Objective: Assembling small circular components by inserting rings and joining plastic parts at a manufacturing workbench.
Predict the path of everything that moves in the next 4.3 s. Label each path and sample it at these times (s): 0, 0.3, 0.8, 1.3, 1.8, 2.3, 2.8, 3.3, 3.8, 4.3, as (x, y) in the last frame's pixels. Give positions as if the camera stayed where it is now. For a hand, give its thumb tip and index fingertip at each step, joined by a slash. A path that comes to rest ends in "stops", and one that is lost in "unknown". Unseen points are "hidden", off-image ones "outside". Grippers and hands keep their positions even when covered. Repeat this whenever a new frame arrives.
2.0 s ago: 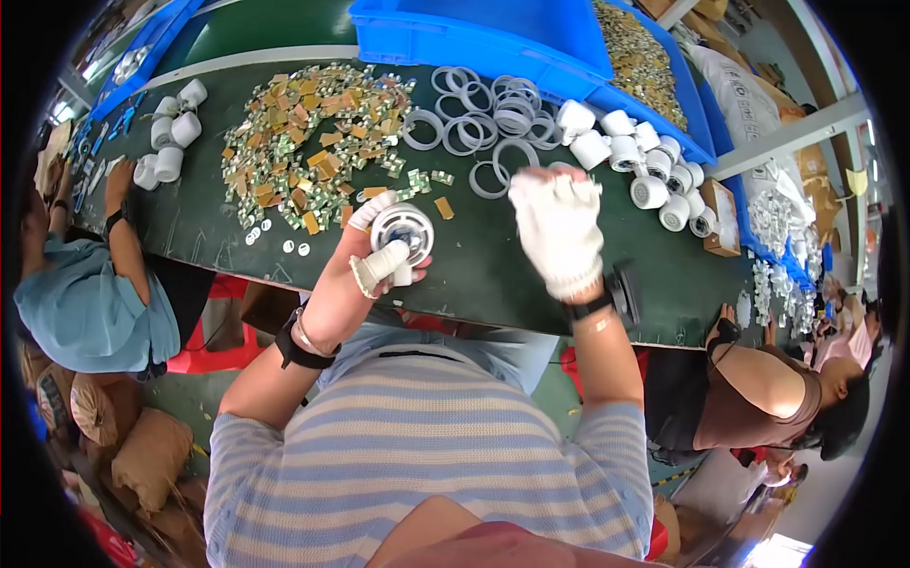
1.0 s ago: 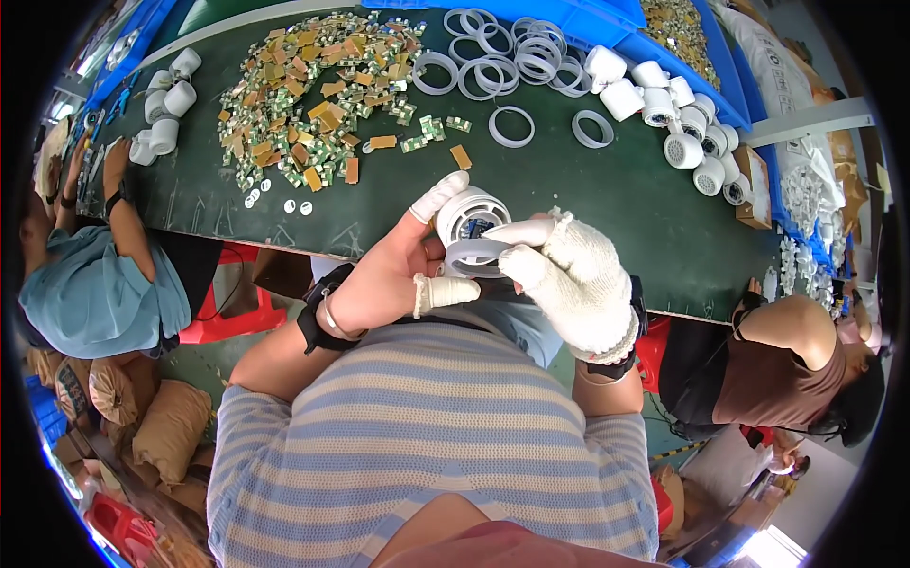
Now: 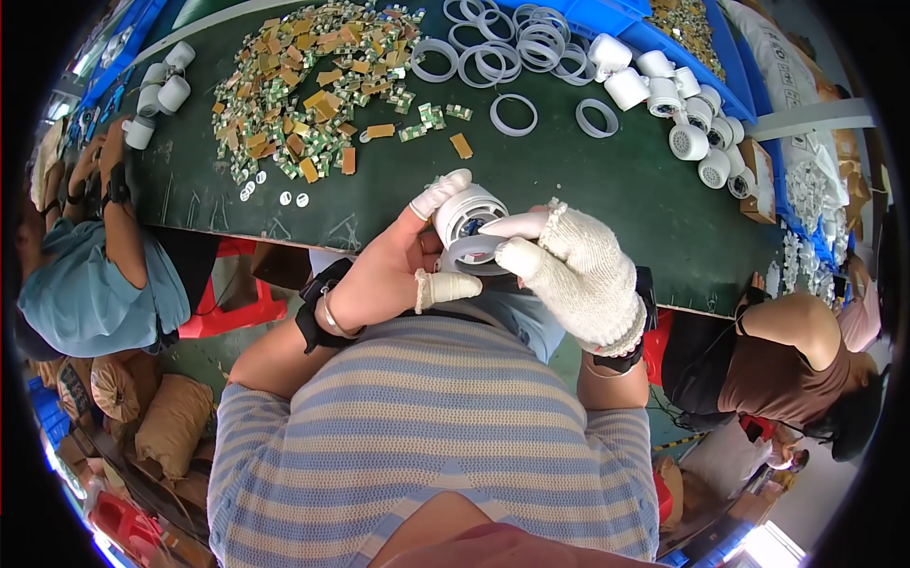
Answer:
white cylindrical plastic housing: (471, 219) (469, 226) (495, 252) (573, 213) (583, 197) (524, 278) (524, 280) (519, 276) (512, 275) (473, 258)
gray plastic ring: (479, 254) (481, 256) (532, 226) (563, 208) (579, 185) hidden hidden hidden hidden hidden
small green and tan circuit board: hidden (436, 186) (436, 186) (457, 197) (478, 207) (485, 234) (483, 256) (483, 254) (478, 257) hidden
left hand: (471, 293)/(464, 175) (471, 294)/(468, 184) (497, 305)/(516, 230) (428, 198)/(446, 163) (464, 207)/(468, 187) (470, 252)/(466, 226) (466, 268)/(470, 243) (468, 263)/(473, 242) (459, 267)/(463, 246) (441, 251)/(442, 226)
right hand: (505, 254)/(493, 234) (503, 251)/(493, 235) (466, 264)/(496, 216) (551, 168)/(568, 165) (538, 231)/(544, 219) (502, 252)/(509, 246) (499, 271)/(507, 260) (502, 263)/(509, 254) (492, 269)/(502, 260) (481, 260)/(483, 240)

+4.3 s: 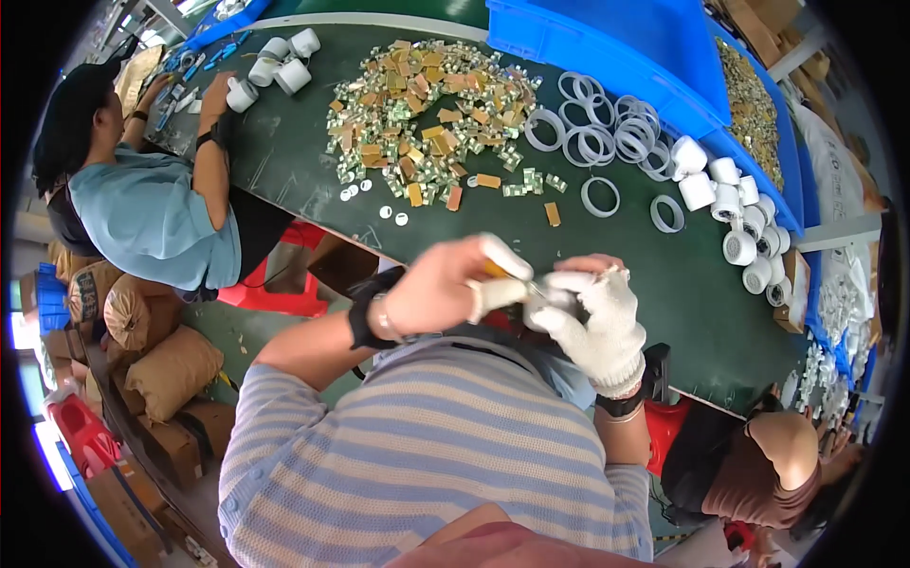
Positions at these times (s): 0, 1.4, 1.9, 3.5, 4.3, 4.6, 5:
white cylindrical plastic housing: (550, 305) (308, 106) stops
white cylindrical plastic housing: (739, 248) (498, 233) (519, 291) (548, 296) (617, 264) (609, 260) (569, 317)
gray plastic ring: (600, 196) (596, 189) (589, 276) hidden (624, 258) (624, 255) hidden
small green and tan circuit board: (488, 180) (488, 180) (488, 180) (488, 180) (474, 180) (543, 255) (553, 292)
left hand: (513, 295)/(518, 275) (516, 277)/(506, 199) (516, 306)/(550, 268) (537, 341)/(566, 279) (486, 192)/(487, 183) (522, 242)/(539, 225) (529, 301)/(536, 277)
right hand: (543, 311)/(550, 294) (584, 208)/(589, 187) (631, 289)/(601, 261) (522, 309)/(552, 269) (596, 281)/(607, 269) (597, 283)/(603, 281) (558, 308)/(568, 302)

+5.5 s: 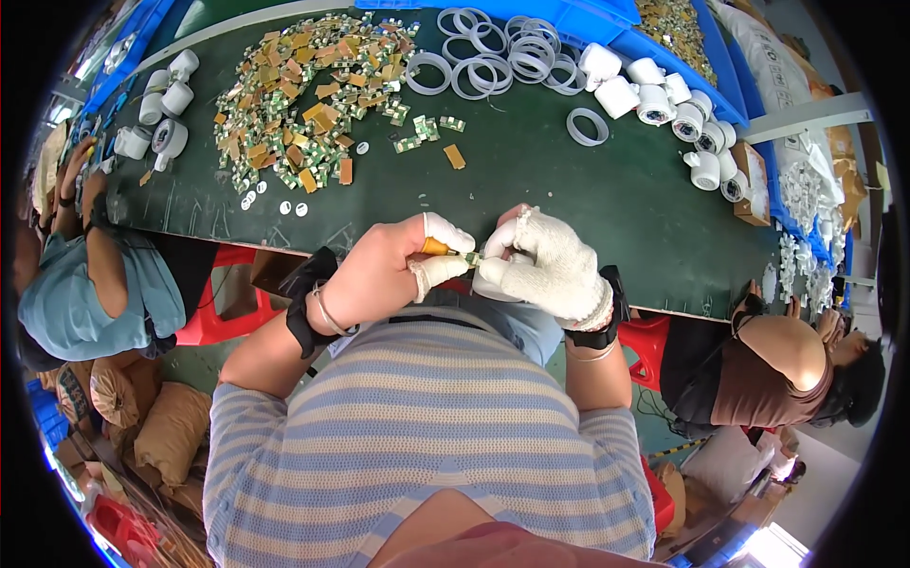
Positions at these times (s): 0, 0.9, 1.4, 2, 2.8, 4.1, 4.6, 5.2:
white cylindrical plastic housing: (500, 275) (499, 275) (494, 273) (340, 180) (191, 108) stops
white cylindrical plastic housing: (704, 170) (704, 170) (704, 170) (704, 170) (582, 183) (430, 221) (450, 217) (466, 237)
gray plastic ring: (587, 126) (587, 126) (587, 126) (587, 126) (587, 126) (500, 209) (466, 248) (478, 255)
left hand: (456, 272)/(462, 248) (450, 267)/(452, 250) (452, 255)/(453, 240) (275, 172)/(267, 154) (432, 203)/(470, 196) (452, 244)/(435, 157) (453, 297)/(438, 171) (473, 295)/(476, 204)
right hand: (489, 274)/(496, 261) (476, 265)/(483, 254) (478, 261)/(486, 243) (500, 247)/(504, 202) (571, 220)/(568, 182) (497, 251)/(506, 222) (495, 266)/(494, 238) (477, 250)/(496, 196)

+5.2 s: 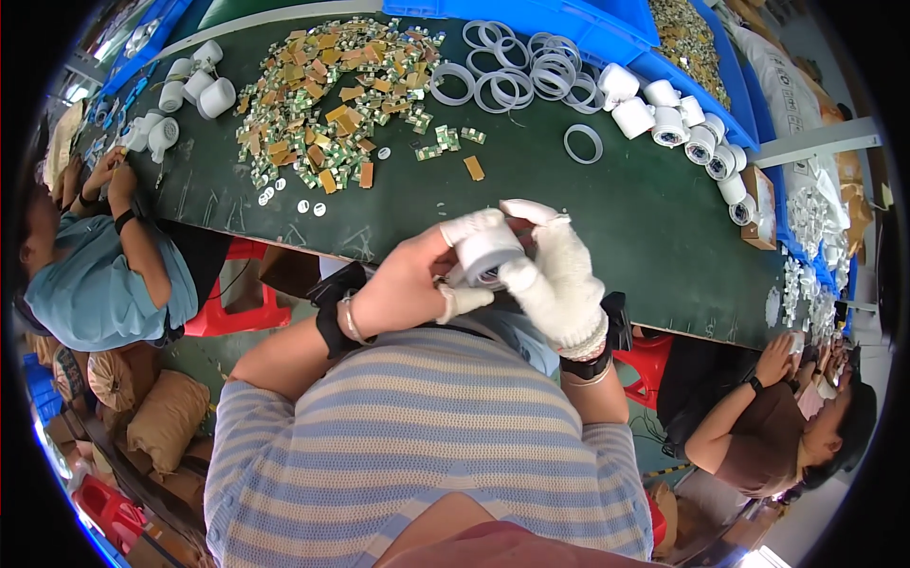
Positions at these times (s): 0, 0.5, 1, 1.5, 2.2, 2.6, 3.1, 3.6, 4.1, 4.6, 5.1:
white cylindrical plastic housing: (486, 248) (543, 235) (562, 210) (516, 269) (519, 272) (516, 270) (510, 268) (488, 269) (169, 134) hidden hidden
white cylindrical plastic housing: (732, 189) (732, 189) (732, 189) (732, 189) (732, 189) (732, 189) (732, 189) (732, 189) (732, 189) (693, 183) (652, 180)
white cylindrical plastic housing: (742, 210) (742, 210) (742, 210) (742, 210) (742, 210) (742, 210) (742, 210) (742, 210) (742, 210) (738, 198) (686, 182)
gray plastic ring: (493, 266) (541, 233) (563, 202) (541, 221) (502, 252) (497, 249) (492, 246) hidden hidden hidden hidden
small green and tan circuit board: (428, 152) (428, 152) (433, 153) (484, 242) (486, 264) (485, 266) (480, 268) (470, 273) hidden hidden hidden
left hand: (485, 304)/(494, 217) (486, 246)/(489, 190) (440, 171)/(442, 150) (467, 248)/(469, 224) (470, 277)/(475, 253) (468, 283)/(472, 258) (464, 287)/(469, 261) (463, 280)/(466, 263) (164, 126)/(150, 107) (123, 516)/(80, 277) (168, 407)/(244, 278)
right hand: (493, 261)/(514, 210) (530, 192)/(537, 204) (529, 241)/(537, 229) (507, 253)/(511, 251) (501, 272)/(508, 264) (499, 274)/(504, 265) (499, 283)/(507, 269) (480, 282)/(488, 269) (535, 209)/(537, 188) (733, 165)/(737, 173) (638, 188)/(658, 159)

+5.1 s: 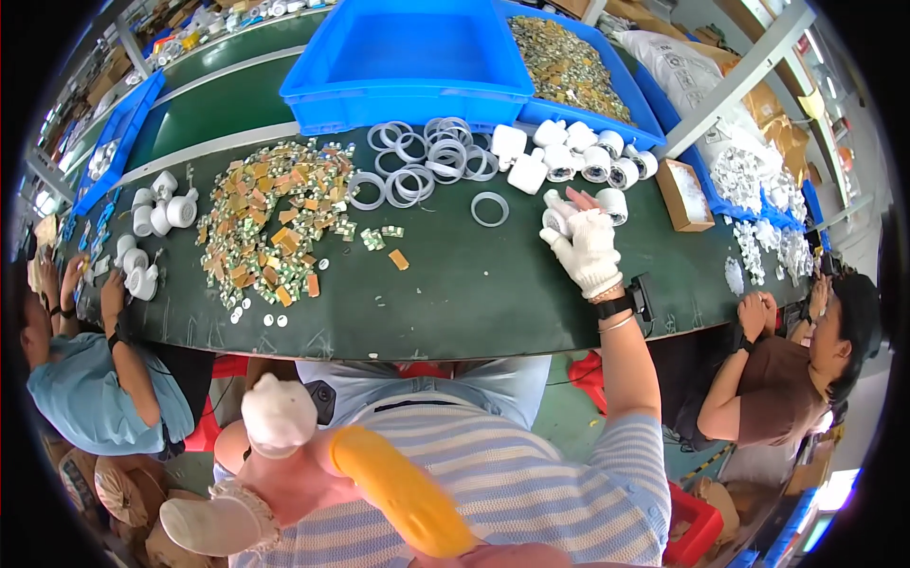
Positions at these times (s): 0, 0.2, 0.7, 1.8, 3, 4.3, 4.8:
white cylindrical plastic housing: (528, 173) (528, 173) (390, 275) (399, 348) (392, 297) (410, 317) (474, 298)
white cylindrical plastic housing: (560, 217) (554, 214) (535, 206) stops
gray plastic ring: hidden hidden hidden (446, 342) (399, 320) (419, 333) (481, 302)
left hand: (182, 463)/(228, 369) (244, 398)/(307, 268) (398, 328)/(362, 266) (391, 374)/(427, 329) (403, 356)/(374, 266) (422, 362)/(409, 295) (395, 279)/(372, 255)
right hand: (551, 229)/(561, 196) (527, 181)/(546, 162) (385, 289)/(394, 245) (472, 321)/(459, 331) (421, 330)/(415, 301) (410, 342)/(427, 280) (460, 270)/(474, 271)

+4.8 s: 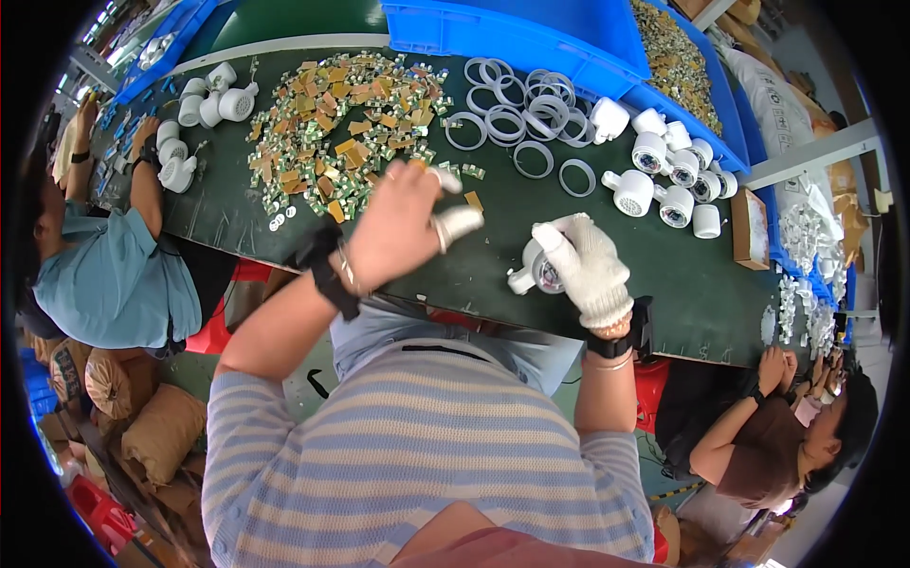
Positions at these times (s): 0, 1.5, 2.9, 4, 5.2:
white cylindrical plastic housing: (545, 266) (513, 313) (242, 101) stops
white cylindrical plastic housing: (633, 192) (633, 192) (635, 192) (462, 233) (482, 264)
gray plastic ring: (533, 159) (533, 159) (533, 159) (480, 267) (490, 279)
left hand: (469, 222)/(450, 190) (477, 307)/(484, 286) (276, 143)/(252, 107) (440, 259)/(454, 199) (484, 316)/(488, 240)
right hand: (541, 233)/(550, 236) (507, 298)/(511, 289) (624, 196)/(648, 180) (513, 286)/(506, 265) (487, 278)/(500, 236)

